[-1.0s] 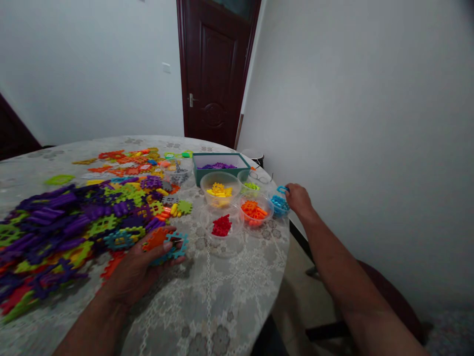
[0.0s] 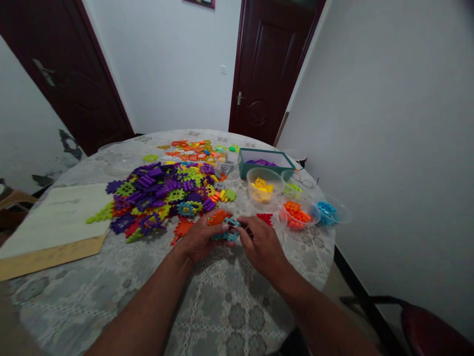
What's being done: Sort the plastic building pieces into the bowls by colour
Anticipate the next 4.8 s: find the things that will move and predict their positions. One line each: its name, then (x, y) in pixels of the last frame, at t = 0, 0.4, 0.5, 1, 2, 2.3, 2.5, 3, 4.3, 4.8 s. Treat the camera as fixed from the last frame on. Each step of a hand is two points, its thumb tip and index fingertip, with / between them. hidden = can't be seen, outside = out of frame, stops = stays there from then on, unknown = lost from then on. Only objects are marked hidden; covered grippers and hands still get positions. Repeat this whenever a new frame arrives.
handful of orange, blue and green pieces: (221, 223) (218, 223) (219, 222) (219, 223) (221, 223) (220, 223) (221, 223) (222, 224) (222, 226) (221, 234)
blue square frame piece: (233, 223) (284, 204) (315, 196) hidden hidden hidden hidden hidden hidden hidden
orange toothed square piece: (218, 218) (218, 219) (220, 218) (221, 219) (223, 219) (223, 219) (223, 219) (224, 221) (227, 220) (239, 217)
left hand: (230, 225)/(230, 214) (225, 217)/(227, 211) (222, 214)/(226, 210) (220, 215)/(228, 211) (222, 215)/(229, 212) (223, 215)/(229, 212) stops
right hand: (239, 229)/(235, 223) (296, 208)/(292, 204) (322, 199)/(319, 196) (304, 225)/(300, 219) (309, 225)/(308, 214) (301, 223)/(297, 219) (301, 222)/(295, 219) (320, 219)/(318, 207) (263, 226)/(257, 214) (242, 221)/(239, 213)

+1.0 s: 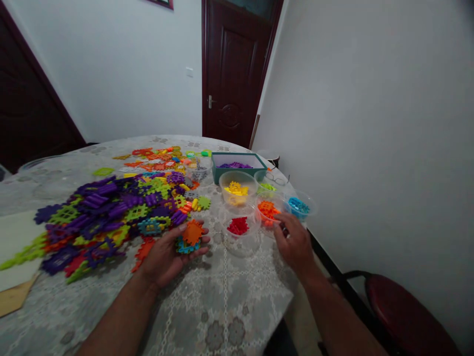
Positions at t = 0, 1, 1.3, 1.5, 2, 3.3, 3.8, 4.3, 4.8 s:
handful of orange, blue and green pieces: (190, 237) (192, 238) (191, 238) (192, 237) (193, 239) (193, 241) (191, 250) (188, 246) (192, 246)
orange toothed square piece: (193, 232) (195, 233) (195, 233) (195, 232) (196, 234) (199, 234) (212, 227) (234, 220) (262, 208)
left hand: (191, 229)/(200, 223) (192, 229)/(201, 224) (193, 228)/(201, 224) (194, 229)/(200, 225) (194, 230)/(200, 225) (192, 228)/(202, 226) (196, 230)/(205, 229) (186, 243)/(202, 224) (196, 229)/(204, 225)
right hand: (277, 225)/(272, 219) (282, 224)/(280, 213) (274, 222)/(271, 219) (274, 222)/(269, 219) (292, 215)/(289, 205) (236, 233)/(229, 221) (214, 232)/(212, 223) (241, 220)/(240, 208) (273, 202)/(269, 197)

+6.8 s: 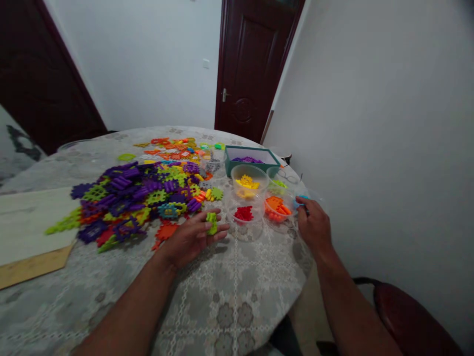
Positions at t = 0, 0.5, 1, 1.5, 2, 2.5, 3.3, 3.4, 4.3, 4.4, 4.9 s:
green lattice piece: (213, 219) (216, 230) (236, 222) (286, 173) (276, 179) hidden hidden hidden hidden hidden hidden
green lattice piece: (212, 228) (215, 231) (216, 224) (212, 220) (222, 227) (262, 184) hidden hidden hidden hidden hidden
left hand: (214, 225)/(219, 212) (218, 231)/(225, 217) (223, 234)/(224, 215) (220, 221)/(218, 212) (225, 230)/(224, 210) (224, 230)/(224, 221) (193, 215)/(196, 214) (172, 215)/(174, 209) (180, 253)/(160, 222) (181, 253)/(164, 219) (183, 243)/(176, 219)
right hand: (299, 207)/(293, 199) (219, 242)/(211, 218) (238, 232)/(235, 208) (286, 177)/(286, 167) (238, 220)/(232, 213) (270, 187)/(266, 181) (203, 225)/(198, 209) (193, 218)/(193, 202) (191, 205)/(198, 202) (185, 214)/(190, 212) (190, 225)/(182, 221)

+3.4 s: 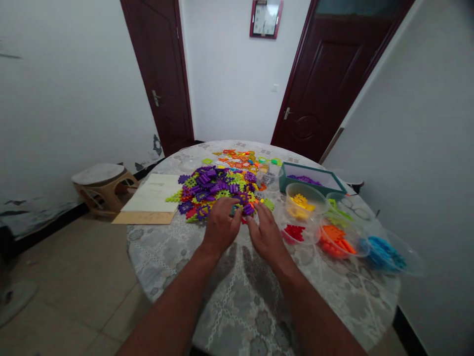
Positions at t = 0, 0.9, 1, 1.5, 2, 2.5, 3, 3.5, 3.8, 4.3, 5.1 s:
handful of mixed-colour pieces: hidden (232, 215) (233, 219) (235, 222) (248, 216) (247, 213) (248, 209) (244, 211) (239, 207) (226, 210) (234, 214)
green toothed square piece: hidden hidden hidden hidden hidden hidden hidden hidden (249, 208) (249, 209) (334, 194)
left hand: (238, 209)/(240, 204) (233, 242)/(225, 212) (234, 243)/(228, 211) (237, 235)/(235, 213) (249, 230)/(252, 207) (250, 219)/(246, 203) (254, 215)/(252, 202) (245, 212)/(244, 202) (240, 206)/(236, 197) (233, 203)/(232, 203) (241, 214)/(243, 210)
right hand: (251, 217)/(252, 203) (247, 206)/(252, 205) (242, 212)/(245, 211) (245, 223)/(240, 217) (256, 214)/(252, 208) (260, 212)/(251, 206) (261, 212)/(253, 204) unknown

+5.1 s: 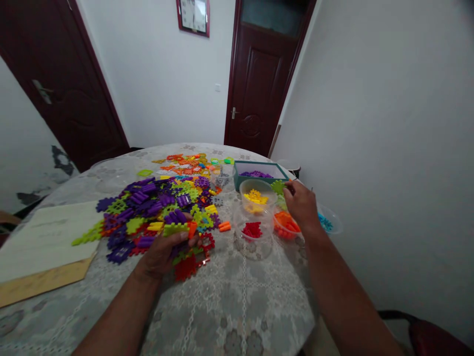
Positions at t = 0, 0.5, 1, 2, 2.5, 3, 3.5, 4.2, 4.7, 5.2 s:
handful of mixed-colour pieces: (181, 238) (184, 244) (186, 245) (189, 248) (190, 250) (188, 247) (190, 248) (192, 252) (187, 245) (189, 246)
green toothed piece: hidden hidden (212, 229) (281, 191) hidden hidden hidden hidden hidden hidden
green toothed piece: hidden hidden hidden hidden (207, 232) (254, 199) (276, 193) hidden hidden hidden
small purple connector piece: hidden hidden hidden hidden hidden hidden hidden (199, 226) (231, 210) hidden
right hand: (284, 189)/(281, 185) (255, 206)/(250, 199) (215, 233)/(208, 222) (283, 192)/(279, 189) (214, 235)/(204, 222) (259, 206)/(257, 200) (278, 193)/(276, 189) (200, 228)/(198, 230) (235, 208)/(235, 210) (238, 196)/(233, 195)

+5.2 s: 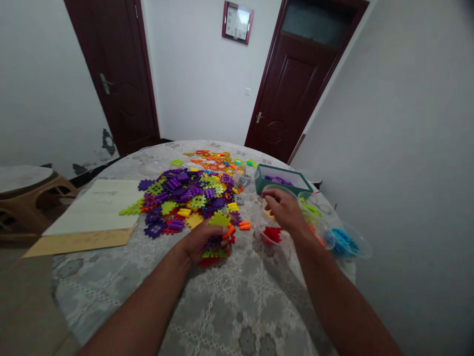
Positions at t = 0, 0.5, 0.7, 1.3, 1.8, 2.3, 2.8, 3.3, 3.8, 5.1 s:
handful of mixed-colour pieces: (218, 234) (218, 239) (219, 239) (215, 231) (214, 225) stops
solid green toothed square piece: (219, 220) (221, 222) (223, 220) (241, 221) (260, 229) (269, 230) (326, 193) hidden hidden hidden
left hand: (229, 231)/(231, 231) (230, 237)/(230, 233) (232, 232)/(232, 230) (219, 213)/(225, 209) (216, 210)/(218, 201) (216, 210)/(219, 202) (217, 211)/(220, 203) (215, 210)/(218, 202) (212, 207)/(214, 202) (215, 211)/(216, 205)
right hand: (267, 197)/(262, 195) (229, 224)/(223, 218) (231, 220)/(229, 218) (247, 224)/(247, 218) (268, 233)/(266, 226) (280, 232)/(279, 228) (333, 200)/(326, 195) (264, 243)/(254, 236) (224, 243)/(219, 234) (267, 227)/(261, 224)

